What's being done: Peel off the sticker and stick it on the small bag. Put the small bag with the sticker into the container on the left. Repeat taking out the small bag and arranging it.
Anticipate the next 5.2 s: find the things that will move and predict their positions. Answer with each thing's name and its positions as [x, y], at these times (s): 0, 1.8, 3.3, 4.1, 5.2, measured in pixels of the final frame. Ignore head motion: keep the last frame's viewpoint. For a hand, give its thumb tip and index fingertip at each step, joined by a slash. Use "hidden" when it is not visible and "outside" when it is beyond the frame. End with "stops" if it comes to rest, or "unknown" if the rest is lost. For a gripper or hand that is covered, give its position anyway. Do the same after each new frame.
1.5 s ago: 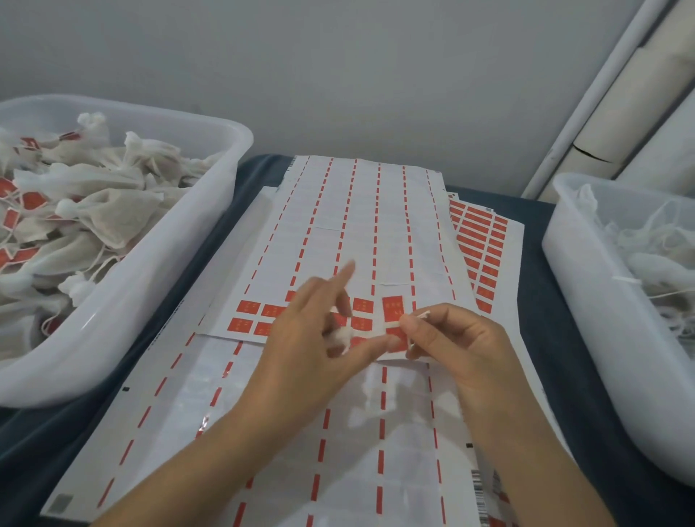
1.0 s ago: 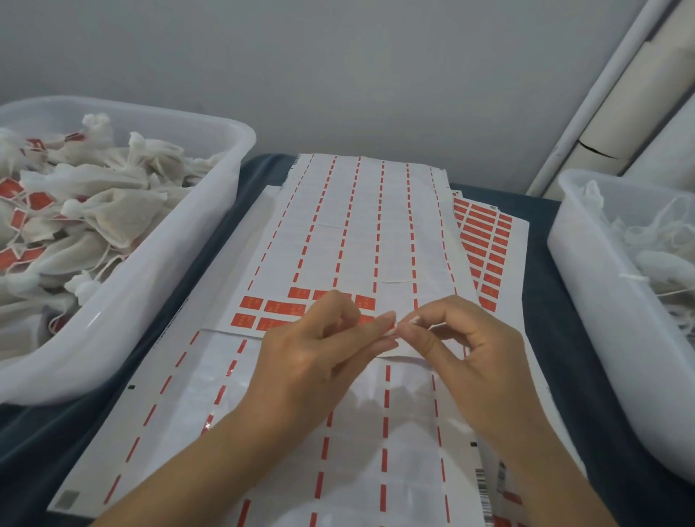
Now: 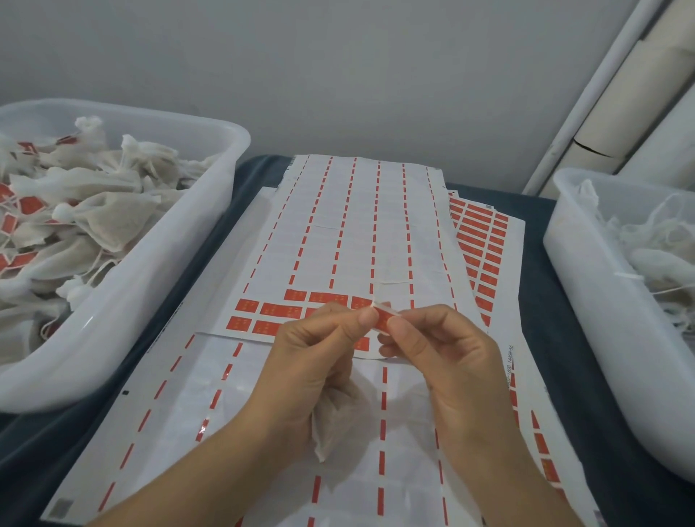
small white drawstring bag: [335, 415] hidden [16, 338] stops
red sticker label: [382, 317] hidden [53, 320] stops
small white drawstring bag: hidden hidden [681, 262] [355, 359] [389, 314]
right hand: [397, 327]/[388, 320] [608, 359]/[603, 322] [679, 124]/[688, 76] [395, 324]/[387, 308] [436, 295]/[411, 288]

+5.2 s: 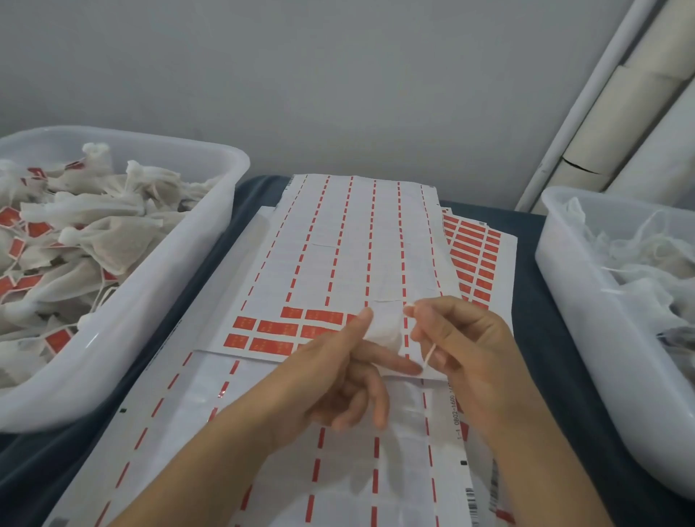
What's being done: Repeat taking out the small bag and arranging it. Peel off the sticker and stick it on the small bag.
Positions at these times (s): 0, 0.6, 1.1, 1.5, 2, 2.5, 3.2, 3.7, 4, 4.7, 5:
small white drawstring bag: [381, 331] [345, 314] [384, 357] [385, 350] [404, 340] [395, 382] [379, 348] [371, 375] [332, 368] [266, 356] [270, 345]
white backing sheet with a few red stickers: [344, 268] [344, 268] [344, 268] [344, 268] [344, 268] [344, 268] [344, 268] [344, 268] [344, 268] [342, 266] [362, 260]
left hand: [378, 314]/[414, 373] [347, 313]/[350, 351] [400, 348]/[402, 381] [398, 346]/[394, 379] [384, 340]/[398, 343] [365, 315]/[362, 302] [347, 294]/[359, 326] [308, 275]/[331, 308] [356, 309]/[356, 316] [373, 343]/[361, 312] [361, 353]/[363, 324]
right hand: [425, 313]/[401, 306] [402, 316]/[397, 317] [374, 324]/[378, 309] [380, 324]/[361, 325] [383, 343]/[377, 323] [375, 340]/[367, 329] [367, 337]/[369, 296] [361, 345]/[360, 295] [445, 320]/[471, 295] [407, 318]/[413, 297] [458, 279]/[442, 269]

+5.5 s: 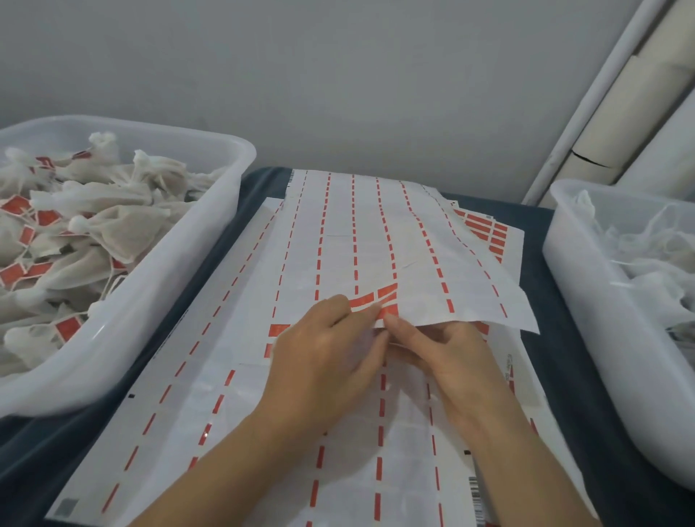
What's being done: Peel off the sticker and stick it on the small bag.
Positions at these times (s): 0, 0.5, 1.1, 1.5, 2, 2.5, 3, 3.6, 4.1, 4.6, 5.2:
red sticker label: [380, 313] [371, 312] [374, 320] [329, 277] [374, 309] [414, 248] [444, 241] [413, 305] [394, 320] [392, 328] [375, 307]
white backing sheet with a few red stickers: [375, 255] [372, 254] [375, 260] [371, 260] [362, 263] stops
left hand: [393, 334]/[384, 315] [383, 313]/[383, 294] [382, 318]/[386, 316] [327, 267]/[329, 273] [390, 305]/[384, 283] [411, 328]/[400, 276] [403, 312]/[403, 296] [374, 309]/[382, 323] [377, 308]/[382, 321] [393, 319]/[392, 327] [372, 308]/[379, 311]
right hand: [389, 317]/[388, 293] [392, 317]/[382, 288] [391, 322]/[390, 287] [388, 321]/[378, 316] [404, 293]/[375, 321] [394, 308]/[410, 252] [407, 305]/[444, 251] [426, 303]/[413, 290] [404, 316]/[396, 309] [398, 322]/[396, 320] [407, 303]/[409, 267]

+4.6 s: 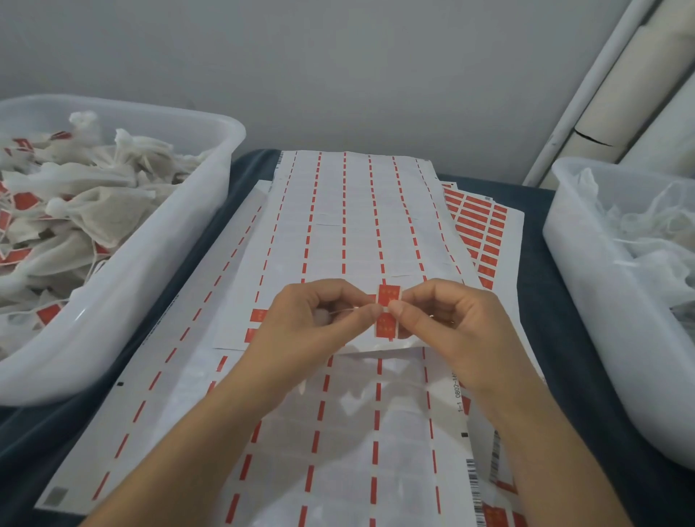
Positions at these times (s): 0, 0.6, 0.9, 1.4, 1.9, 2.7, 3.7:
small white drawstring bag: [317, 361] [314, 357] [317, 364] [322, 367] [327, 371] [334, 376] [335, 377]
red sticker label: [387, 311] [370, 290] [378, 298] [380, 294] [391, 301] [378, 282] [380, 289]
left hand: [388, 302]/[387, 310] [365, 290]/[373, 293] [376, 292]/[377, 305] [373, 296]/[382, 307] [394, 309]/[395, 277] [366, 288]/[384, 294] [365, 284]/[381, 277]
right hand: [393, 305]/[391, 303] [402, 285]/[405, 248] [397, 296]/[387, 287] [401, 291]/[395, 288] [396, 287]/[397, 303] [389, 295]/[386, 281] [401, 292]/[393, 281]

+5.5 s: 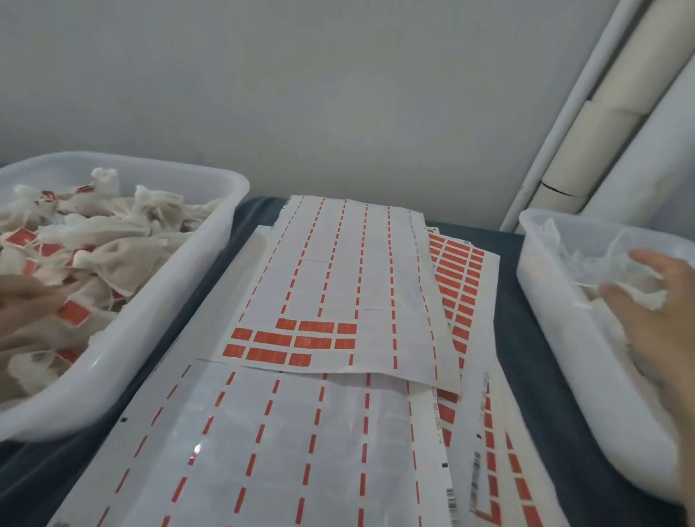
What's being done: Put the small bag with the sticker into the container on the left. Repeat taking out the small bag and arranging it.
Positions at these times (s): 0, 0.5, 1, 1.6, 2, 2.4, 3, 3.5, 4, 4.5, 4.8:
small white drawstring bag: hidden hidden [625, 253] [385, 370] [374, 394] [373, 414] [369, 360] [367, 384] [314, 310] [376, 385] [352, 340]

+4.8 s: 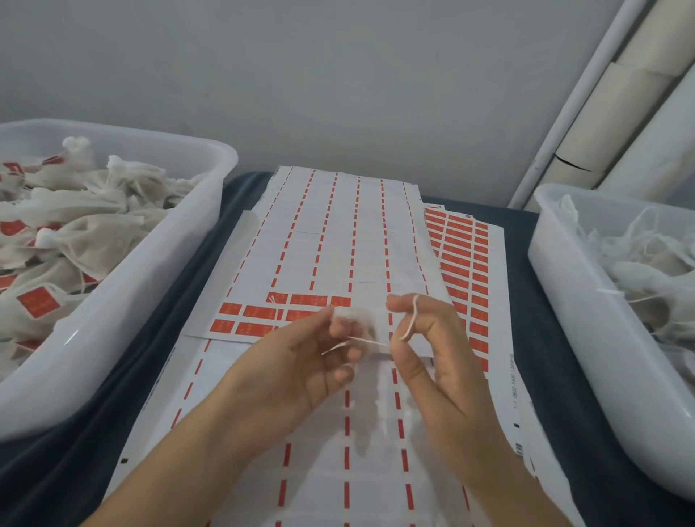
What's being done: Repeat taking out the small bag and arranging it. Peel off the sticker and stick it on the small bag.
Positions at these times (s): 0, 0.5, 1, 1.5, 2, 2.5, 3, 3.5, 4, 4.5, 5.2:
small white drawstring bag: [354, 329] [369, 365] [384, 388] [389, 387] [382, 378] [391, 400] [400, 367] [393, 389] [321, 370] hidden hidden
white backing sheet with a few red stickers: [335, 255] [335, 255] [335, 255] [335, 255] [335, 255] [335, 255] [335, 255] [335, 255] [335, 255] [336, 254] [386, 279]
left hand: [340, 308]/[346, 336] [386, 329]/[360, 394] [387, 353]/[383, 385] [393, 345]/[391, 382] [382, 351]/[381, 373] [377, 339]/[391, 364] [388, 338]/[369, 326] [343, 311]/[351, 343] [302, 284]/[326, 303] [365, 339]/[348, 299] [396, 342]/[394, 306]
right hand: [388, 340]/[377, 333] [377, 348]/[363, 349] [391, 345]/[384, 319] [395, 346]/[374, 338] [379, 368]/[369, 339] [385, 348]/[343, 350] [400, 336]/[377, 348] [388, 350]/[369, 340] [426, 315]/[452, 288] [434, 311]/[433, 289] [399, 344]/[406, 306]

